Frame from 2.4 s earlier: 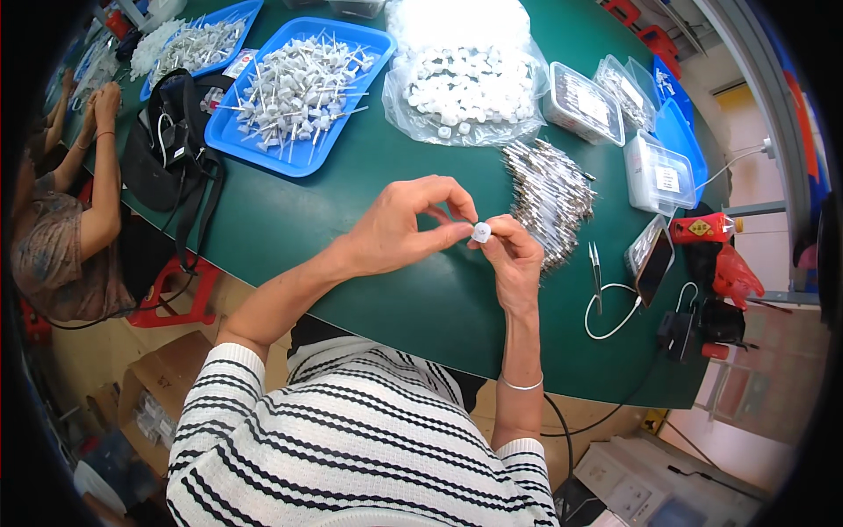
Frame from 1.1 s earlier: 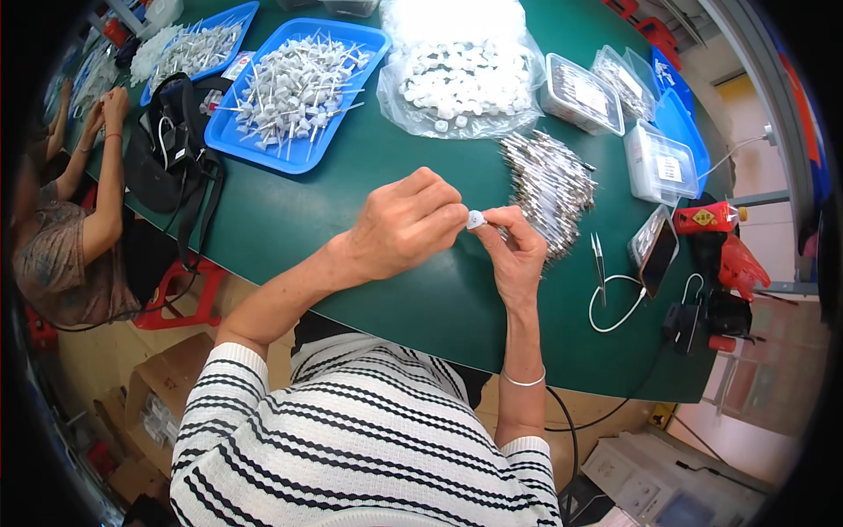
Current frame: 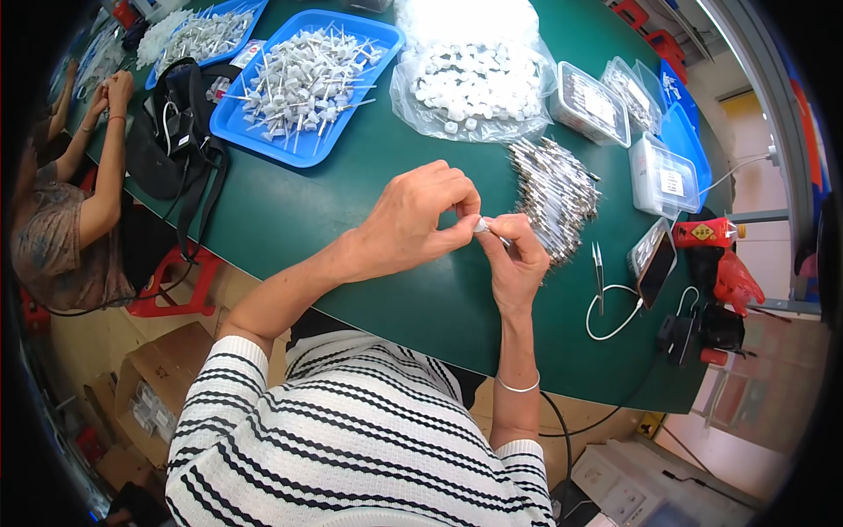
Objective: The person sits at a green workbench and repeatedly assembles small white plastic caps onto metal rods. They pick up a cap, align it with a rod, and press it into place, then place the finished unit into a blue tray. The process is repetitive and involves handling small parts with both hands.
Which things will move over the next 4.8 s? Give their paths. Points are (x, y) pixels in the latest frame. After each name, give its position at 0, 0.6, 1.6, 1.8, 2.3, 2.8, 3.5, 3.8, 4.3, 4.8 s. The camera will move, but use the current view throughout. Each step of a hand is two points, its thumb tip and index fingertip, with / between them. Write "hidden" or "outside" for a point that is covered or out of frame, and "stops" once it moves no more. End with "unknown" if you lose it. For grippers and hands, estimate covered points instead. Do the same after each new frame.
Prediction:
white cap and metal rod assembly: (482, 225) (480, 224) (435, 165) hidden hidden hidden hidden hidden hidden hidden
thin metal rod: hidden hidden hidden (527, 276) (522, 277) (556, 242) (531, 215) (521, 221) (512, 223) (512, 224)
left hand: (469, 216)/(464, 212) (471, 217)/(467, 219) (420, 151)/(420, 168) (313, 54)/(297, 65) (418, 118)/(421, 112) (450, 126)/(450, 119) (487, 221)/(490, 219) (482, 202)/(484, 222) (478, 213)/(477, 220) (465, 214)/(463, 219)
right hand: (477, 232)/(487, 226) (476, 234)/(485, 227) (527, 235)/(535, 216) (553, 267)/(555, 260) (534, 284)/(536, 281) (556, 247)/(555, 237) (527, 221)/(529, 205) (512, 228)/(516, 213) (505, 227)/(501, 212) (513, 228)/(507, 217)

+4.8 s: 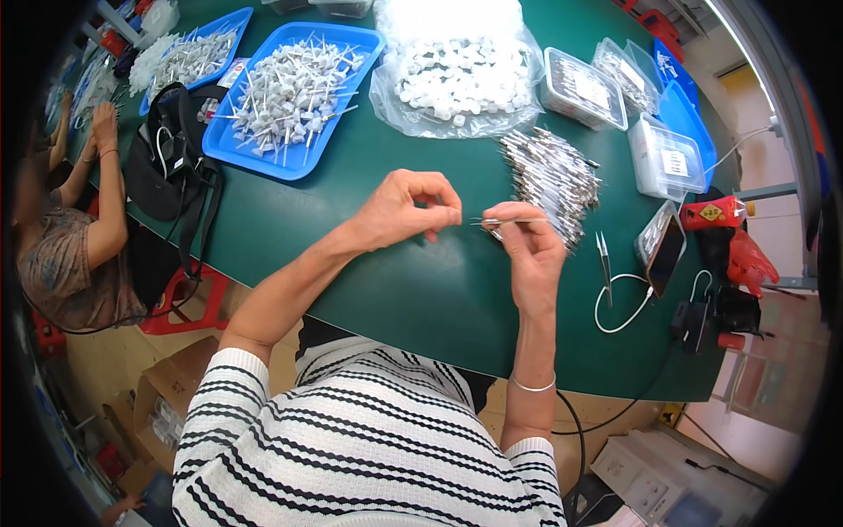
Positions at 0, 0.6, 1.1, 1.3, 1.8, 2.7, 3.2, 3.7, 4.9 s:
left hand: (456, 213)/(455, 218) (463, 209)/(478, 203) stops
right hand: (506, 224)/(499, 213) (508, 220)/(509, 209) (498, 223)/(501, 214) (495, 223)/(500, 217) (492, 224)/(500, 218) (497, 223)/(500, 217) (494, 223)/(498, 216) (492, 225)/(495, 217) (488, 230)/(493, 222)

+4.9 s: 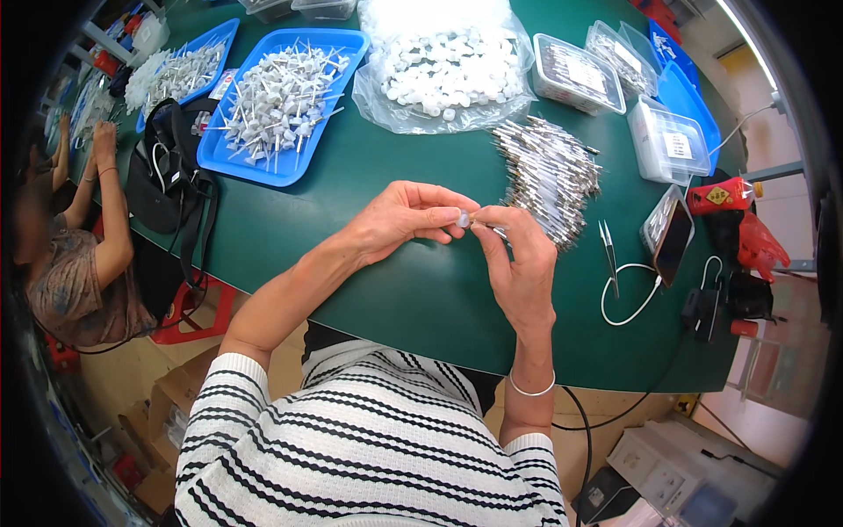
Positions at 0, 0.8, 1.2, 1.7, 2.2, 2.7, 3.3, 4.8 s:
left hand: (457, 213)/(470, 208) (457, 208)/(472, 208) (456, 207)/(470, 208) (458, 211)/(470, 210) (457, 209)/(467, 208) (455, 209)/(465, 207) (452, 207)/(462, 200) (458, 235)/(470, 216)

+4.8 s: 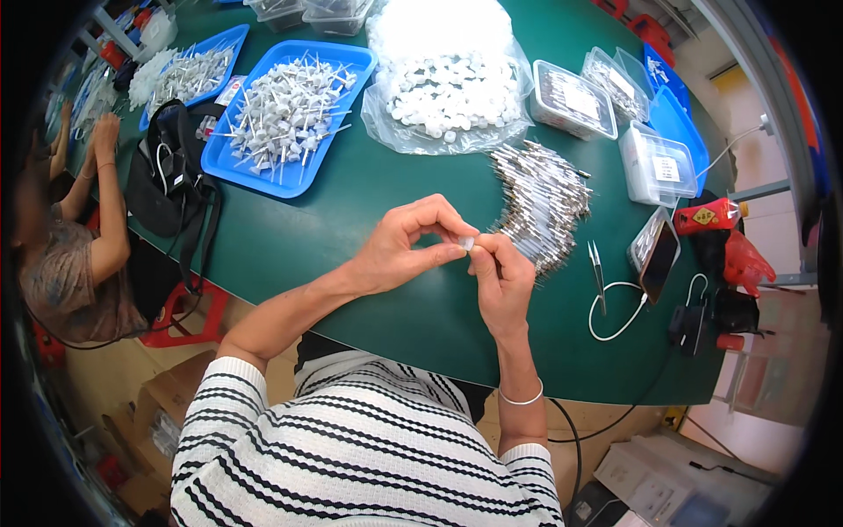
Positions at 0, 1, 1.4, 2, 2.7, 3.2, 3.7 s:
left hand: (457, 252)/(469, 235) (458, 249)/(462, 232) (455, 242)/(456, 233) (435, 218)/(436, 209) (457, 245)/(465, 229) (450, 235)/(452, 233) (443, 234)/(445, 236)

